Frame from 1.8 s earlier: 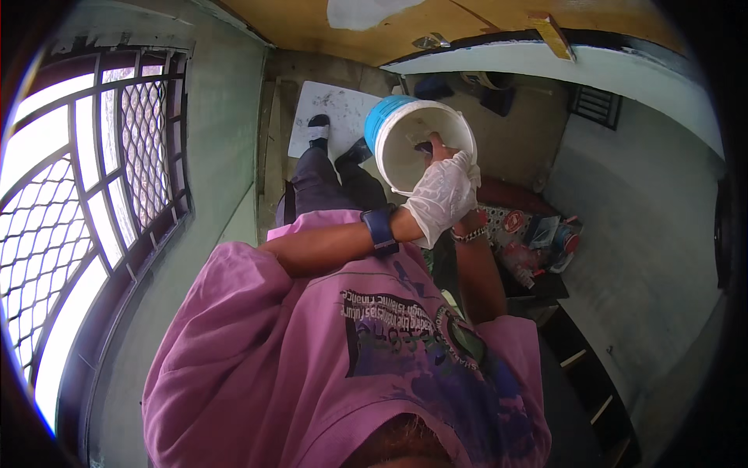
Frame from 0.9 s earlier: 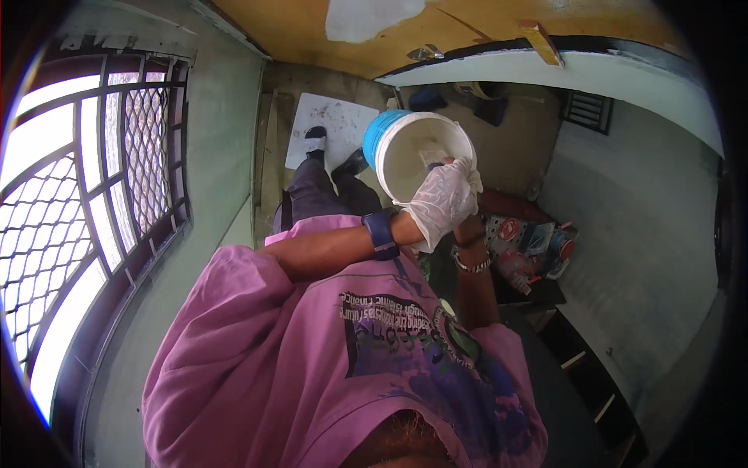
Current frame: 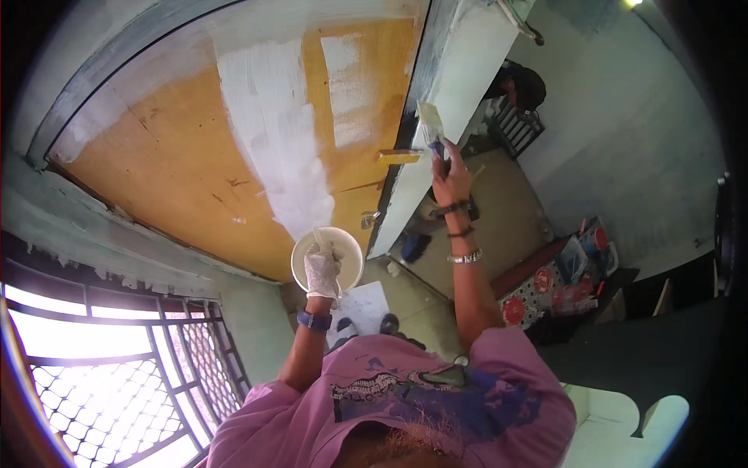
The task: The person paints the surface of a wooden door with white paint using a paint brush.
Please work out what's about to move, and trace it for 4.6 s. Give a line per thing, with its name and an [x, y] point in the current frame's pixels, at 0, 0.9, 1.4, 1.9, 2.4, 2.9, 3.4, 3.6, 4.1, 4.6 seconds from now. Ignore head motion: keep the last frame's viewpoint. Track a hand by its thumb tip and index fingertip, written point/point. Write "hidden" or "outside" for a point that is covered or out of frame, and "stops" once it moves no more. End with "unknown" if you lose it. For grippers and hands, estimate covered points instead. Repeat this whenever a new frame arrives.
white and blue paint bucket: [328, 261] [318, 274] [323, 284] [315, 281] [321, 283] [312, 289] [311, 289] [310, 297] [299, 299] [301, 302]
paint brush with dark handle: [435, 138] [431, 140] [418, 145] [435, 97] [417, 151] [465, 12] [433, 87] [418, 157] [358, 189] [371, 179]
left hand: [327, 240]/[334, 248] [307, 258]/[311, 262] [312, 262]/[318, 267] [306, 262]/[312, 268] [310, 259]/[315, 264] [307, 264]/[310, 268] [297, 268]/[301, 273] [293, 274]/[296, 274] [279, 282]/[281, 282] [279, 282]/[282, 284]
right hand: [439, 158]/[447, 142] [438, 153]/[438, 142] [424, 150]/[425, 143] [447, 108]/[448, 96] [422, 155]/[423, 146] [465, 34]/[471, 19] [440, 102]/[444, 90] [422, 164]/[425, 154] [374, 195]/[371, 191] [380, 188]/[378, 186]

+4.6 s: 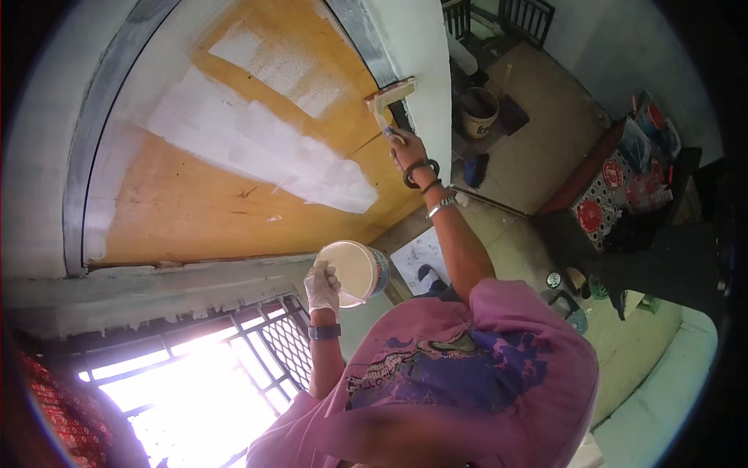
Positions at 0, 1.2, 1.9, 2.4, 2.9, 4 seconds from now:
white and blue paint bucket: [352, 273] hidden [353, 275] [355, 273] [351, 270] [379, 257]
paint brush with dark handle: [386, 124] [375, 148] [415, 89] [423, 90] [383, 219] [399, 244]
right hand: [398, 130]/[397, 128] [392, 148]/[387, 144] [425, 93]/[426, 88] [428, 107]/[427, 97] [402, 211]/[389, 203] [418, 248]/[404, 237]

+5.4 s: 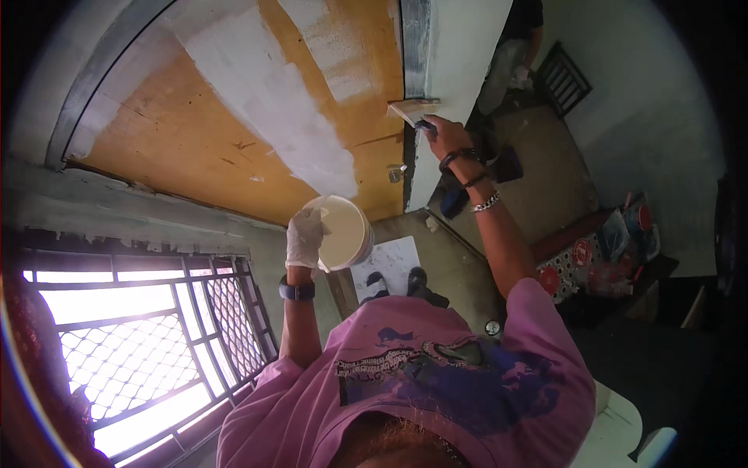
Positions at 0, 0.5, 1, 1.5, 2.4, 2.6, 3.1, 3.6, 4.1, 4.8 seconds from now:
white and blue paint bucket: [335, 234] [333, 244] [346, 243] [347, 245] [354, 244] [352, 242] [349, 243] [345, 244] [335, 253] [335, 254]
paint brush with dark handle: [415, 122] [405, 117] [423, 122] [410, 116] [412, 119] [421, 118] [406, 114] [441, 121] [431, 124] [415, 124]
left hand: [319, 217]/[324, 221] [310, 226]/[317, 233] [314, 219]/[321, 227] [315, 223]/[322, 228] [316, 222]/[323, 223] [314, 221]/[320, 223] [306, 221]/[313, 225] [307, 228]/[311, 233] [298, 242]/[301, 244] [293, 239]/[301, 239]
right hand: [427, 132]/[427, 120] [418, 127]/[419, 120] [425, 127]/[426, 122] [422, 124]/[420, 121] [423, 130]/[424, 125] [435, 129]/[434, 125] [419, 126]/[416, 125] [448, 132]/[449, 122] [432, 136]/[434, 129] [409, 142]/[418, 134]

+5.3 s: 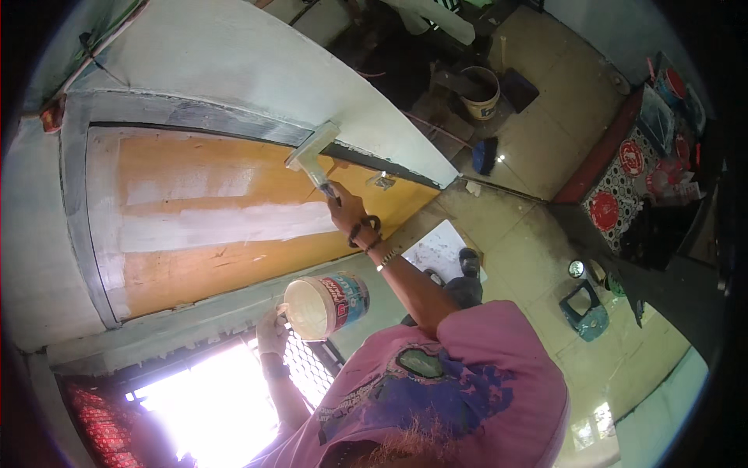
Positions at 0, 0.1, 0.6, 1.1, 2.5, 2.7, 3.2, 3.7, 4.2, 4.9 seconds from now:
white and blue paint bucket: [325, 305] [323, 306] [317, 312] [319, 313] [320, 320] [317, 323] [317, 330] [307, 332] [301, 330] [310, 334]
paint brush with dark handle: [319, 178] [334, 167] [328, 164] [323, 182] [301, 175] [307, 171] [334, 173] [310, 184] [303, 171] [129, 143]
left hand: [274, 310]/[281, 309] [272, 313]/[279, 310] [268, 319]/[276, 316] [271, 320]/[276, 316] [278, 328]/[284, 326] [277, 330]/[283, 328] [279, 334]/[284, 333] [274, 336]/[279, 334] [271, 333]/[275, 333] [290, 332]/[293, 330]
right hand: [330, 194]/[332, 177] [339, 187]/[343, 172] [341, 180]/[344, 168] [335, 199]/[335, 185] [305, 184]/[304, 183] [310, 182]/[311, 186] [334, 188]/[335, 181] [318, 200]/[318, 187] [316, 184]/[316, 166] [146, 151]/[132, 135]

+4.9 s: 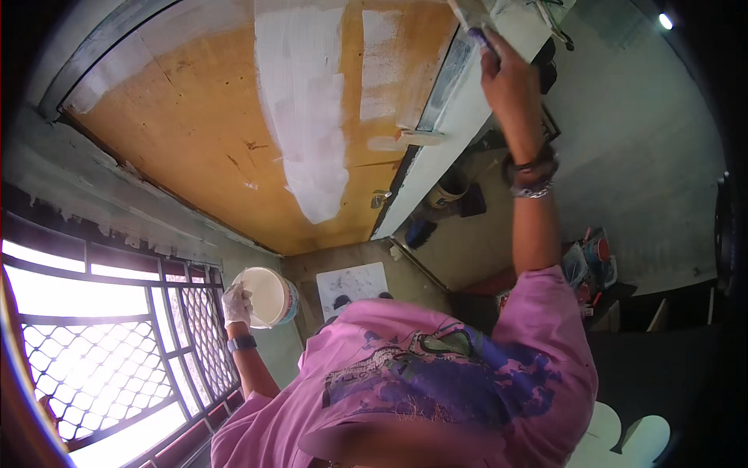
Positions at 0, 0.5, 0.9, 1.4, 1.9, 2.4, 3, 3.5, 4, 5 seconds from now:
white and blue paint bucket: [264, 297] [260, 302] [264, 300] [266, 308] [259, 314] [250, 315] [264, 312] [262, 309] [279, 290] [322, 279]
paint brush with dark handle: [476, 26] [462, 23] [437, 147] [413, 148] [392, 158] [382, 150] [435, 116] [404, 139] [305, 283] [326, 270]
left hand: [240, 284]/[244, 284] [240, 290]/[244, 290] [240, 290]/[244, 288] [245, 297]/[249, 296] [233, 304]/[237, 303] [227, 305]/[232, 303] [240, 302]/[245, 301] [247, 298]/[250, 298] [288, 281]/[283, 271] [361, 260]/[359, 257]
right hand: [485, 50]/[486, 30] [478, 38]/[480, 24] [450, 157]/[450, 150] [421, 154]/[424, 146] [383, 167]/[394, 162] [384, 160]/[388, 152] [442, 122]/[443, 113] [417, 146]/[416, 133] [322, 277]/[315, 275] [354, 281]/[342, 264]

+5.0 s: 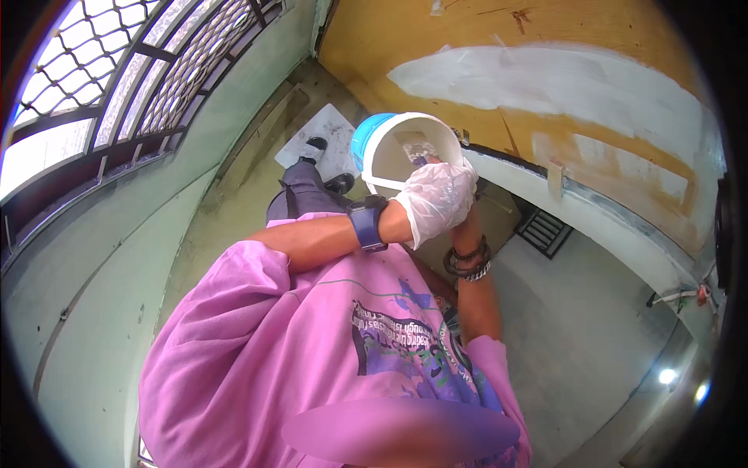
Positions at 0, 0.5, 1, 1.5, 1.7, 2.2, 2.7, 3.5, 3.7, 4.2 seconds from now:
white and blue paint bucket: [404, 154] [422, 142] [434, 104] [353, 73] [326, 81] [333, 77] [395, 107] [426, 133] [408, 144] [444, 176]
paint brush with dark handle: [418, 153] [468, 153] [521, 156] [666, 87] [545, 55] [670, 80] [467, 57] [501, 113] [559, 64] [623, 44]
left hand: [458, 195]/[457, 189] [468, 178]/[473, 166] [464, 111]/[465, 97] [390, 45]/[388, 50] [359, 47]/[359, 52] [353, 59]/[356, 59] [452, 84]/[447, 93] [494, 140]/[475, 151] [546, 100]/[532, 90] [596, 52]/[600, 24]
right hand: [428, 195]/[436, 170] [433, 193]/[437, 174] [509, 191]/[513, 173] [639, 99]/[654, 98] [540, 69]/[549, 64] [646, 93]/[649, 91] [457, 91]/[488, 84] [481, 151]/[446, 113] [465, 152]/[430, 119] [487, 190]/[464, 159]

